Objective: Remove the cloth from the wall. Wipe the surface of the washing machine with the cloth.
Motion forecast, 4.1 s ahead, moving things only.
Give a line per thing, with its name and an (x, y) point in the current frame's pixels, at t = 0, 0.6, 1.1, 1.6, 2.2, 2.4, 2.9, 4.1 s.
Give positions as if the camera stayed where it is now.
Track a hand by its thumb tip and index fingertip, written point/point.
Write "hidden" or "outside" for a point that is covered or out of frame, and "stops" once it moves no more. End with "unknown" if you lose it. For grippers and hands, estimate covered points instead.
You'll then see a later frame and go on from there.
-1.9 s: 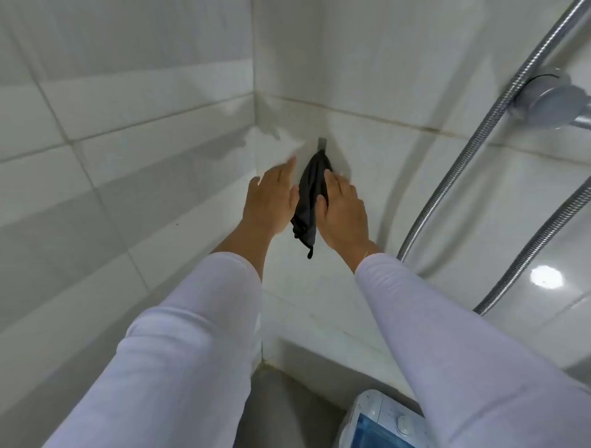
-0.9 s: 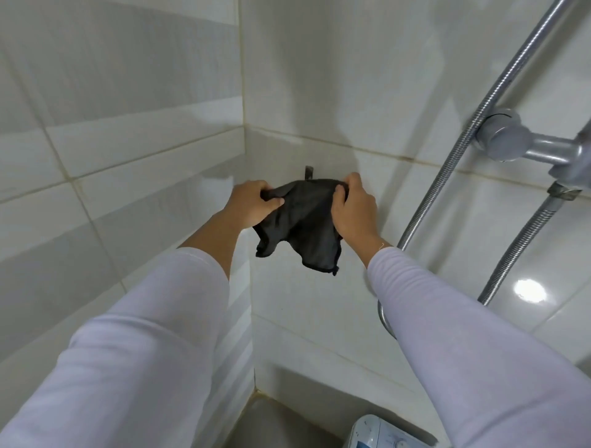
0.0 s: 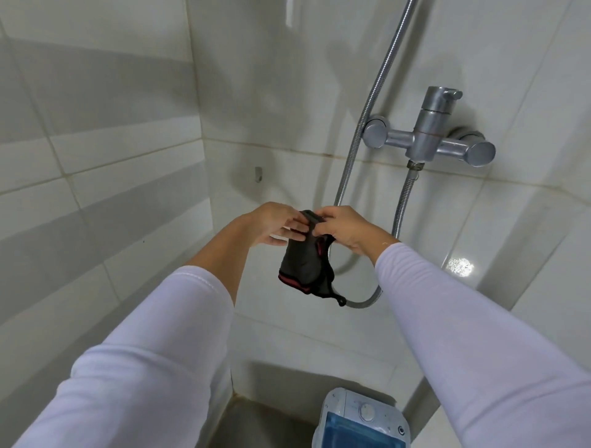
dark gray and red cloth: (307, 257) (346, 263) (389, 291) (406, 371) (386, 408) (387, 425) outside (393, 419)
left hand: (297, 219)/(311, 225) (343, 251)/(345, 254) (384, 281)/(392, 276) (394, 357)/(392, 352) (375, 400)/(374, 393) (374, 413)/(374, 404) outside/(365, 419) outside/(365, 401)
right hand: (312, 236)/(304, 223) (372, 239)/(365, 220) (383, 299)/(382, 289) (403, 370)/(400, 360) (384, 410)/(383, 401) (387, 428)/(385, 416) outside (402, 433)/(391, 415)

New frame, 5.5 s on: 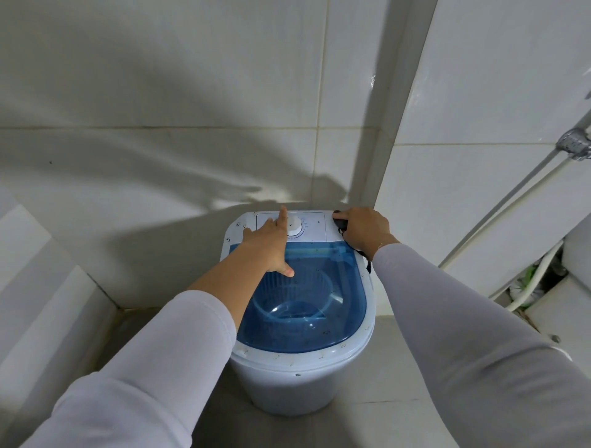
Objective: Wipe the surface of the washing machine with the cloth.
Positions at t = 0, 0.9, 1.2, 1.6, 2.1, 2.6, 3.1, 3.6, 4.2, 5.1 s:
dark gray and red cloth: (341, 224) (357, 255) (379, 289) (365, 264) (374, 291) (379, 343) (371, 342) (335, 370) (282, 375) (311, 295)
left hand: (293, 275)/(284, 206) (292, 273)/(283, 206) (292, 273)/(282, 204) (289, 305)/(280, 223) (285, 316)/(280, 237) (280, 317)/(267, 241) (268, 326)/(252, 247) (268, 329)/(251, 251) (269, 326)/(244, 249) (285, 366)/(204, 329)
right hand: (352, 225)/(335, 223) (361, 254)/(348, 243) (384, 281)/(362, 277) (372, 266)/(356, 249) (372, 283)/(358, 274) (385, 334)/(361, 322) (377, 336)/(360, 322) (338, 365)/(331, 346) (279, 366)/(279, 346) (313, 298)/(281, 292)

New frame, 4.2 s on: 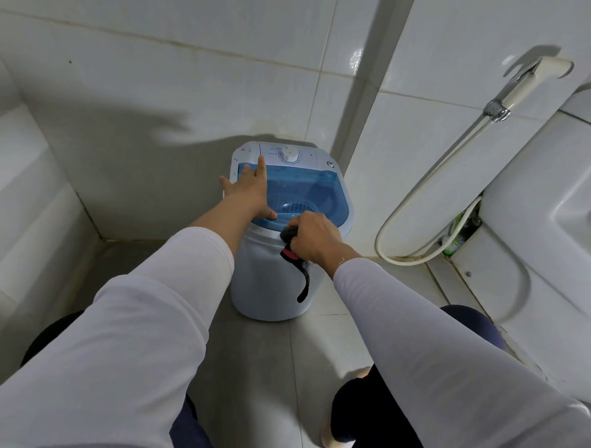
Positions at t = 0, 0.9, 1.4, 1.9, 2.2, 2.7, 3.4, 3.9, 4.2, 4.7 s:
dark gray and red cloth: (290, 246) (317, 185) (261, 220) (246, 211) (233, 195) (231, 180) (228, 174) (250, 143) (245, 155) (237, 148)
left hand: (278, 215)/(261, 155) (293, 239)/(224, 217) (296, 237)/(225, 212) (295, 237)/(228, 211) (284, 235)/(222, 213) (251, 209)/(194, 167) (252, 209)/(195, 178) (244, 194)/(208, 164) (243, 193)/(213, 158) (244, 194)/(216, 159)
right hand: (289, 236)/(287, 228) (318, 186)/(295, 183) (292, 223)/(272, 237) (263, 209)/(241, 227) (246, 192)/(223, 203) (244, 173)/(218, 182) (244, 171)/(224, 182) (248, 132)/(233, 134) (254, 157)/(237, 163) (250, 151)/(229, 153)

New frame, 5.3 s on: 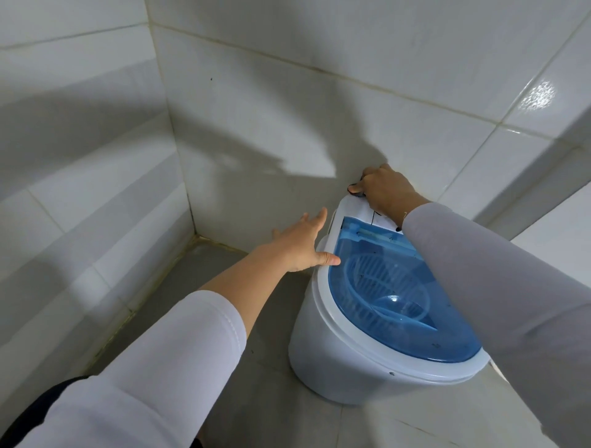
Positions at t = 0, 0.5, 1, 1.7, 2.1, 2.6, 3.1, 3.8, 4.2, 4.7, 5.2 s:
dark gray and red cloth: (358, 188) (409, 187) (394, 202) (391, 220) (411, 175) (417, 204) (441, 228) (444, 254) (445, 215) (423, 227) (428, 211)
left hand: (339, 260)/(324, 205) (340, 258)/(335, 210) stops
right hand: (371, 185)/(360, 191) (415, 177)/(399, 169) (394, 194)/(385, 194) (398, 219)/(379, 226) (424, 173)/(396, 178) (424, 200)/(401, 202) (451, 231)/(431, 217) (451, 241)/(420, 241) (453, 202)/(429, 202) (423, 216)/(404, 217) (428, 199)/(414, 196)

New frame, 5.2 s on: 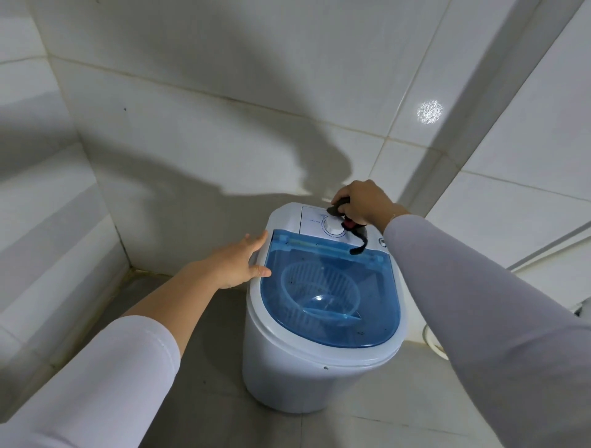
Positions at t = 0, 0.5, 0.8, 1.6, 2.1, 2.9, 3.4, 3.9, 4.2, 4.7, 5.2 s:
dark gray and red cloth: (345, 215) (320, 211) (274, 219) (270, 237) (274, 236) (337, 248) (386, 263) (302, 233) (275, 249) (296, 250) (334, 257)
left hand: (270, 269)/(266, 227) (271, 268)/(258, 227) (271, 270)/(250, 244) (273, 281)/(253, 247) (271, 280)/(255, 252) (272, 282)/(258, 254) (271, 279)/(256, 255) (279, 302)/(256, 259) stops
right hand: (343, 205)/(332, 204) (320, 203)/(305, 198) (280, 219)/(263, 201) (273, 249)/(263, 222) (284, 240)/(270, 226) (349, 255)/(334, 239) (395, 270)/(386, 256) (311, 234)/(293, 223) (286, 257)/(267, 244) (312, 259)/(288, 245) (350, 267)/(326, 251)

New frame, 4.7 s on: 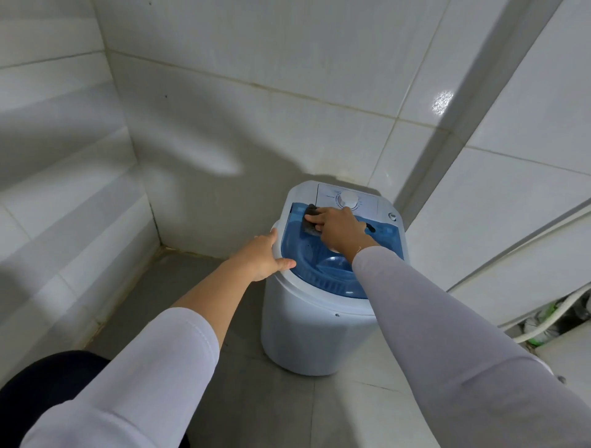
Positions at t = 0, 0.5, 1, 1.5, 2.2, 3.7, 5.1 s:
dark gray and red cloth: (312, 220) (346, 227) (388, 238) (361, 213) (291, 227) (402, 257) (325, 246)
left hand: (295, 262)/(272, 226) (295, 261)/(274, 226) (296, 260)/(277, 225) (295, 260)/(276, 226) (298, 263)/(274, 232) (298, 268)/(280, 243) (303, 272)/(277, 238)
right hand: (326, 227)/(305, 216) (361, 235)/(339, 222) (389, 249)/(382, 235) (375, 222)/(356, 211) (294, 235)/(291, 223) (402, 260)/(401, 259) (329, 250)/(327, 238)

